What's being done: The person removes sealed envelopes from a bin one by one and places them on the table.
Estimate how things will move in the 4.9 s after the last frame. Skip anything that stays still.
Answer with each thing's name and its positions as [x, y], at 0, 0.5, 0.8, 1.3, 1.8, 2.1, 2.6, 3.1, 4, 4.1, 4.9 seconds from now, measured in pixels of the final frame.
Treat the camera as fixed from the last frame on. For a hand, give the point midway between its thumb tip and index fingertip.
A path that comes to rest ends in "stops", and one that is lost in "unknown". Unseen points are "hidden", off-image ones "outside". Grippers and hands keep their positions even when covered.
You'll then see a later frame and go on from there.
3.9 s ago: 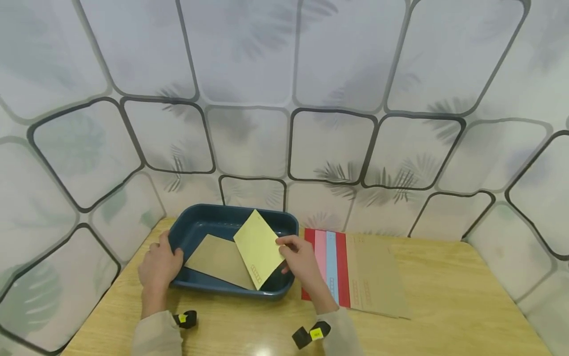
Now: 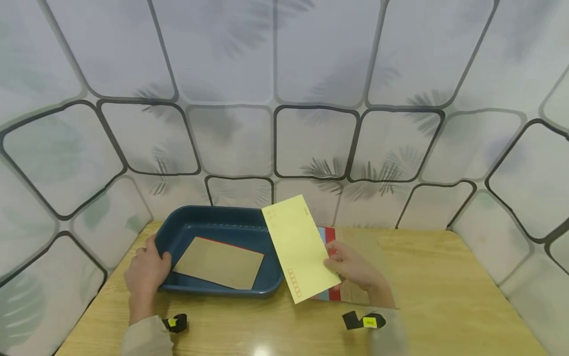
yellow envelope: [300, 248] [347, 250] [373, 252] [382, 253] [385, 257] [390, 258] [399, 256] [392, 263] [385, 266] stops
right hand: [323, 259] [365, 266] [385, 267] [396, 267] [400, 271] [405, 273] [413, 272] [407, 277] [402, 279] [401, 279] [411, 282]

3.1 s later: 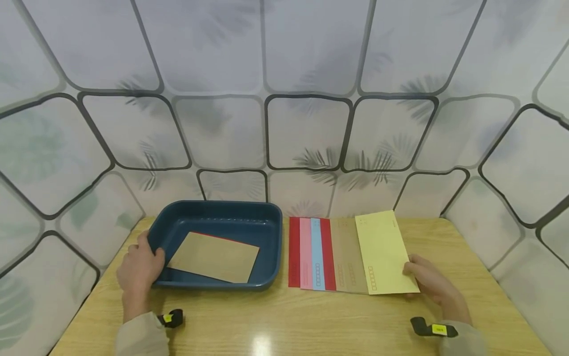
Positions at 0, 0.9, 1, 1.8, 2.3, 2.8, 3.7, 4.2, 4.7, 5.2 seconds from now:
right hand: [401, 267] [396, 268] [396, 268] [405, 271] [408, 270] [407, 269] [375, 263] [358, 257] [341, 246] [315, 248]

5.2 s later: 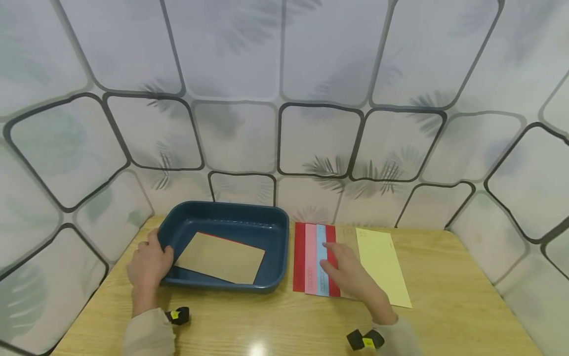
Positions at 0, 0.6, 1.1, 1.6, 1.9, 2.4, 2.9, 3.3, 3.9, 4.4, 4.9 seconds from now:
right hand: [322, 252] [295, 254] [274, 261] [259, 258] [253, 258] [245, 258] [237, 256] [236, 256] [235, 262] stops

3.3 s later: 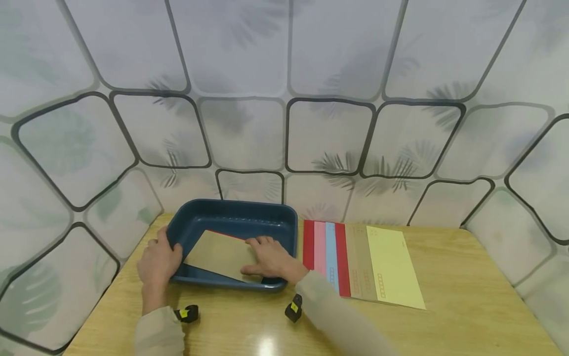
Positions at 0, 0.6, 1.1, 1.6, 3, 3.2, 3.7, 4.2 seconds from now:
right hand: [244, 255] [244, 261] [247, 264] [247, 263] [247, 263] [248, 264] [249, 266] [249, 251]

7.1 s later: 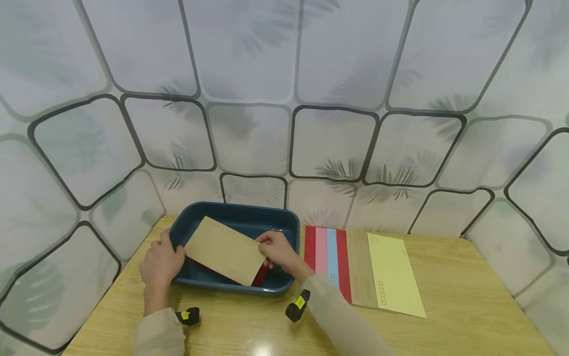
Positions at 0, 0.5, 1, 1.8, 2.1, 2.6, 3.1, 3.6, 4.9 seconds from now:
brown kraft envelope: [226, 251] [227, 252] [235, 240] [253, 228] [266, 229] [297, 218] [318, 226] [333, 226] [383, 225]
left hand: [174, 238] [175, 238] [174, 238] [174, 238] [174, 238] [165, 237] [156, 240] [159, 246] [162, 247]
right hand: [258, 245] [259, 243] [268, 237] [287, 239] [299, 244] [317, 249] [339, 257] [353, 256] [391, 257]

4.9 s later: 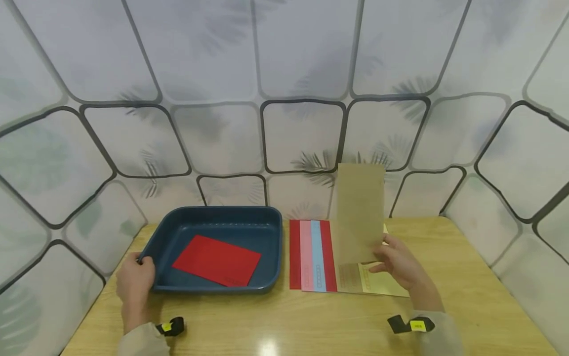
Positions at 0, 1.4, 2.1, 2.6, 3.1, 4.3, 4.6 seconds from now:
brown kraft envelope: [360, 213] [400, 233] [393, 255] stops
right hand: [369, 243] [419, 262] [416, 279] [414, 281] [415, 282] [420, 274] [420, 269]

